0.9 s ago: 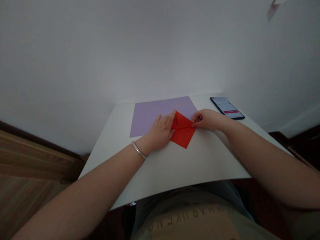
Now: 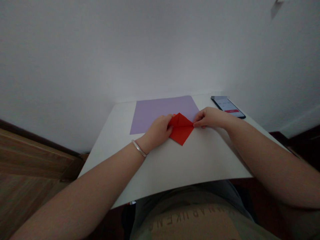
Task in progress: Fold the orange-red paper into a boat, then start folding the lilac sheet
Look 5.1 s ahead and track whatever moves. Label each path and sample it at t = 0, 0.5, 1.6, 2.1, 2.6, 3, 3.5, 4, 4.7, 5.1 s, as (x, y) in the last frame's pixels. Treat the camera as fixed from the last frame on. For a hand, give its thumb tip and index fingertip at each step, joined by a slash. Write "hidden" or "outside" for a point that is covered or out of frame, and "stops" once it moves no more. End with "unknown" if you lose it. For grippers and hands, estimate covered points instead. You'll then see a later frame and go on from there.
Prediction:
left hand: (171, 126)/(175, 123) (170, 127)/(173, 126) (170, 120)/(166, 126) (166, 124)/(159, 127) (169, 126)/(181, 121) (174, 126)/(178, 124) (181, 135)/(188, 124) stops
right hand: (194, 126)/(195, 127) (198, 125)/(198, 126) (185, 122)/(191, 125) (183, 122)/(189, 123) (183, 122)/(189, 123) (189, 124)/(193, 124) (193, 125)/(196, 126) (190, 121)/(195, 125) (191, 126)/(197, 128) (191, 124)/(197, 127)

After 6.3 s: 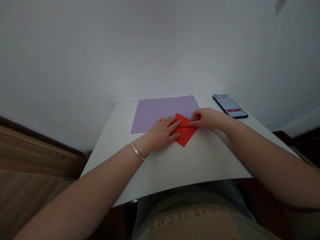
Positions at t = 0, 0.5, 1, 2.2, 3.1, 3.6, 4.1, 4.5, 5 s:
left hand: (178, 134)/(179, 122) (177, 132)/(181, 119) (174, 134)/(182, 126) (169, 127)/(166, 122) (177, 124)/(174, 115) (178, 126)/(176, 120) (176, 127)/(174, 120) (175, 125)/(171, 118) (173, 125)/(174, 117)
right hand: (190, 125)/(194, 124) (181, 122)/(186, 118) (185, 125)/(190, 120) (189, 126)/(191, 122) (184, 125)/(184, 123) (184, 128)/(184, 127) (190, 127)/(189, 127) (194, 120)/(196, 122) (183, 124)/(181, 124)

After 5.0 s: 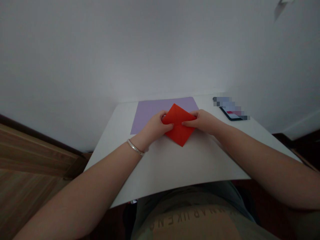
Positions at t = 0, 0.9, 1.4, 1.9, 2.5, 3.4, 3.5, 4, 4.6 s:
orange-red folded paper: (178, 124) (185, 118) (186, 108) (183, 115) (180, 115) (182, 123) (182, 124) (181, 126) (181, 126)
left hand: (173, 126)/(173, 117) (170, 124)/(168, 118) (166, 120)/(165, 114) (176, 126)/(180, 111) (172, 120)/(171, 117) (169, 126)/(177, 122) (169, 127)/(177, 123) (172, 129)/(174, 128) (170, 130)/(172, 130)
right hand: (182, 125)/(181, 125) (190, 119)/(189, 118) (197, 106)/(196, 107) (187, 118)/(186, 118) (191, 123)/(183, 111) (193, 125)/(190, 126) (193, 126)/(189, 126) (191, 129)/(188, 128) (191, 129)/(187, 129)

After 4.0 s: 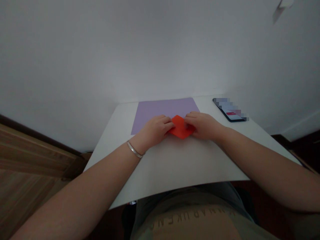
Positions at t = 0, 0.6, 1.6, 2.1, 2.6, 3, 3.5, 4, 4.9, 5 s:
left hand: (171, 130)/(173, 129) (170, 131)/(171, 131) (172, 129)/(167, 134) (168, 131)/(165, 132) (169, 127)/(165, 131) (168, 128)/(161, 132) (166, 129)/(159, 133) (166, 129)/(161, 133) stops
right hand: (191, 130)/(188, 129) (191, 130)/(186, 130) (188, 126)/(189, 130) (187, 124)/(190, 127) (180, 122)/(185, 126) (179, 122)/(184, 124) (179, 122)/(184, 124) (183, 130)/(185, 130) (180, 128)/(182, 128) (180, 128)/(182, 128)

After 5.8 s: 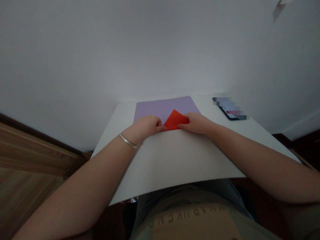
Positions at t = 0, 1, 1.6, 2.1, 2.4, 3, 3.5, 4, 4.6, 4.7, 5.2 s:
left hand: (166, 129)/(158, 132) (160, 131)/(162, 127) (171, 126)/(169, 123) (171, 127)/(169, 127) (171, 126)/(170, 127) (171, 127)/(170, 127) (172, 124)/(167, 124) (164, 126)/(164, 124) (177, 131)/(180, 119) (177, 133)/(179, 119) (178, 134)/(182, 123)
right hand: (179, 126)/(181, 127) (180, 127)/(182, 127) (178, 127)/(180, 127) (190, 128)/(193, 128) (197, 127)/(199, 127) (179, 124)/(184, 127) (178, 125)/(183, 126) (180, 126)/(185, 125) (176, 124)/(183, 125) (177, 124)/(185, 124) (183, 126)/(192, 127)

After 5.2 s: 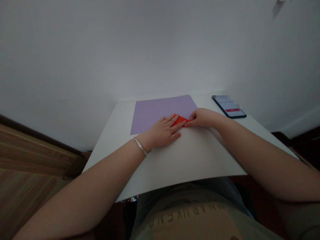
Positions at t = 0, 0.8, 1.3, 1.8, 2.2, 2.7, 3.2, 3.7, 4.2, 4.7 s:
orange-red folded paper: (178, 121) (179, 121) (179, 122) (179, 123) (179, 123) (178, 123) (176, 121) (176, 122) (178, 114) (178, 111)
left hand: (180, 134)/(183, 123) (179, 134)/(184, 123) (180, 137)/(186, 126) (181, 137)/(185, 125) (180, 129)/(179, 117) (172, 125)/(174, 116) (176, 125)/(173, 115) (175, 128)/(173, 115) (172, 120)/(170, 118) (178, 121)/(179, 104)
right hand: (185, 126)/(194, 127) (189, 125)/(198, 126) (195, 126)/(198, 126) (195, 123)/(193, 125) (186, 119)/(185, 120) (187, 120)/(180, 119) (176, 125)/(181, 120) (179, 124)/(181, 119) (184, 110)/(183, 104) (177, 117)/(174, 99)

